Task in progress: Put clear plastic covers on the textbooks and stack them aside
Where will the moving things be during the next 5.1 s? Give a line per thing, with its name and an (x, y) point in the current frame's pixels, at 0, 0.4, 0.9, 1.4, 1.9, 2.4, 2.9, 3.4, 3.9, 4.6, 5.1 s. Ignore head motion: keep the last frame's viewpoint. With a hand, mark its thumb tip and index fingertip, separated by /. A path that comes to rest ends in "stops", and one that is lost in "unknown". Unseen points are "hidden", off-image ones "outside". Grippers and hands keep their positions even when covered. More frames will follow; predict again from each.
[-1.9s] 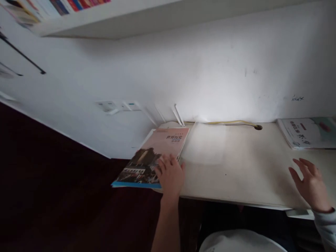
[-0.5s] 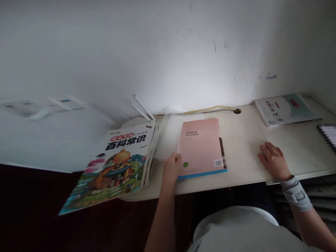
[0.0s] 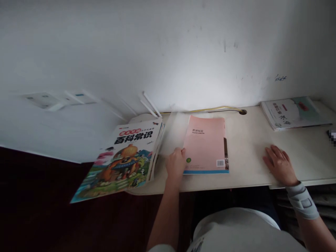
pink history textbook: (206, 144) (206, 144) (206, 143) (215, 144) (215, 144) (211, 145) (212, 145) (212, 145) (212, 145) (216, 147) (218, 147)
left hand: (184, 150)/(182, 154) (183, 151)/(183, 148) (204, 140)/(205, 136) (251, 166)/(251, 149) (246, 164)/(248, 161) (236, 166)/(241, 160) (236, 166)/(241, 160) (235, 165)/(241, 160) (235, 165)/(241, 160) (247, 168)/(251, 165) (251, 174)/(253, 169)
right hand: (266, 157)/(266, 149) (266, 157)/(266, 149) (266, 157)/(266, 149) (256, 154)/(255, 146) (260, 154)/(258, 146) (260, 154)/(261, 146) (262, 153)/(260, 151) (258, 156)/(259, 148) (261, 153)/(258, 150) (263, 152)/(259, 148) (260, 156)/(260, 144)

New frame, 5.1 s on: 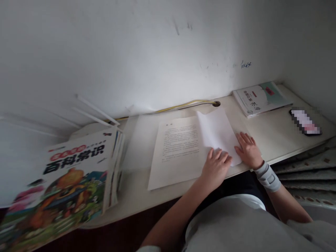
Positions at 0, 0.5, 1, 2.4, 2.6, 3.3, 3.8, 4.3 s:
left hand: (230, 167)/(232, 161) (230, 133)/(226, 122) (226, 135)/(222, 125) (228, 128)/(224, 120) (233, 135)/(230, 132) (241, 151)/(234, 134) (231, 146)/(233, 132) (218, 139)/(212, 128)
right hand: (237, 146)/(236, 135) (237, 145)/(232, 136) (225, 126)/(225, 124) (241, 160)/(246, 142) (241, 158)/(243, 142) (245, 156)/(244, 140) (246, 154)/(244, 143) (239, 160)/(242, 145)

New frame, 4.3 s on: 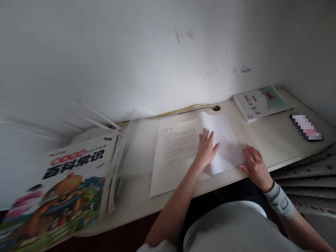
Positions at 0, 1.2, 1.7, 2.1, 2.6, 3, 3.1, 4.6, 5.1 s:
pink history textbook: (195, 150) (199, 152) (201, 151) (202, 151) (205, 151) (205, 151) (203, 151) (190, 153) (186, 156)
clear plastic book cover: (219, 144) (218, 146) (215, 148) (215, 148) (215, 148) (216, 147) (215, 147) hidden (186, 156)
left hand: (218, 144)/(212, 133) (187, 153)/(180, 143) (159, 157)/(156, 150) (157, 152)/(160, 151) (171, 161)/(174, 150) (170, 162)/(171, 151) (169, 162)/(170, 151) (157, 163)/(160, 158) (163, 159)/(168, 157)
right hand: (239, 166)/(242, 150) (227, 166)/(223, 157) (232, 167)/(230, 158) (208, 165)/(213, 144) (215, 153)/(220, 139) (219, 157)/(224, 139) (219, 156)/(222, 139) unknown

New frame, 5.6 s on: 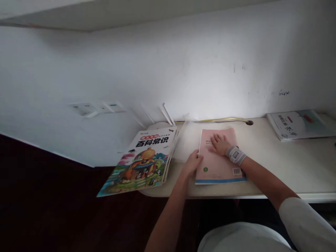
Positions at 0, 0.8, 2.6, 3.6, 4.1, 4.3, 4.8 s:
pink history textbook: (219, 155) (266, 150) (259, 155) stops
clear plastic book cover: (219, 155) (261, 151) (240, 154) (239, 154) (239, 154) hidden hidden
left hand: (205, 157)/(205, 152) (270, 138)/(270, 133) (237, 166)/(239, 158) (239, 166)/(240, 157) (238, 166)/(240, 157) (245, 161)/(246, 153) (254, 143)/(252, 148)
right hand: (209, 148)/(211, 137) (290, 128)/(271, 131) (267, 148)/(268, 139) (278, 149)/(275, 141) (280, 149)/(281, 154) (273, 147)/(276, 153) (266, 146)/(269, 153)

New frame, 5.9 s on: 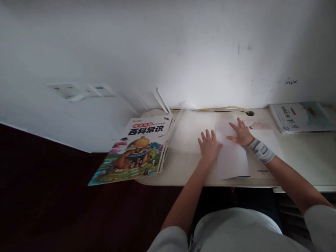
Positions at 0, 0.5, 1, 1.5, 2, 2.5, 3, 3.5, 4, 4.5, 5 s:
clear plastic book cover: (223, 150) (221, 149) (220, 152) (220, 151) (218, 150) (216, 150) (215, 151) (216, 151) (213, 151) (215, 151) (217, 149)
left hand: (220, 144)/(213, 132) (210, 142)/(209, 136) (205, 141)/(206, 136) (210, 147)/(210, 138) (208, 160)/(209, 151) (208, 167)/(206, 169) (206, 171)/(206, 172) (206, 173)/(209, 167) (194, 171)/(196, 163) (209, 173)/(206, 170) (212, 168)/(210, 162)
right hand: (226, 138)/(229, 124) (217, 145)/(218, 133) (217, 152)/(214, 138) (215, 148)/(213, 135) (223, 178)/(215, 168) (219, 175)/(214, 169) (215, 173)/(211, 166) (219, 175)/(218, 173) (218, 176)/(216, 174) (218, 175)/(217, 175) (220, 171)/(219, 170)

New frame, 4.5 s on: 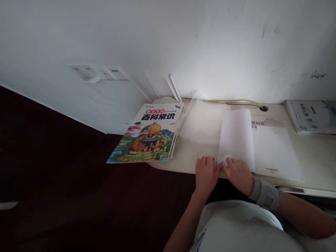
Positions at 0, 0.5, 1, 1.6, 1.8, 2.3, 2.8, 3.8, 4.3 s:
left hand: (217, 164)/(215, 160) (220, 159)/(218, 154) (216, 157)/(214, 156) (212, 158)/(213, 161) (213, 158)/(213, 162) (214, 159)/(214, 163) (217, 160)/(218, 161) (233, 171)/(238, 160) (232, 177)/(236, 168)
right hand: (226, 167)/(225, 166) (229, 164)/(227, 163) (227, 164)/(225, 161) (220, 166)/(218, 163) (221, 165)/(219, 164) (220, 166)/(219, 166) (245, 127)/(247, 116) (239, 114)/(240, 114) (230, 140)/(226, 138)

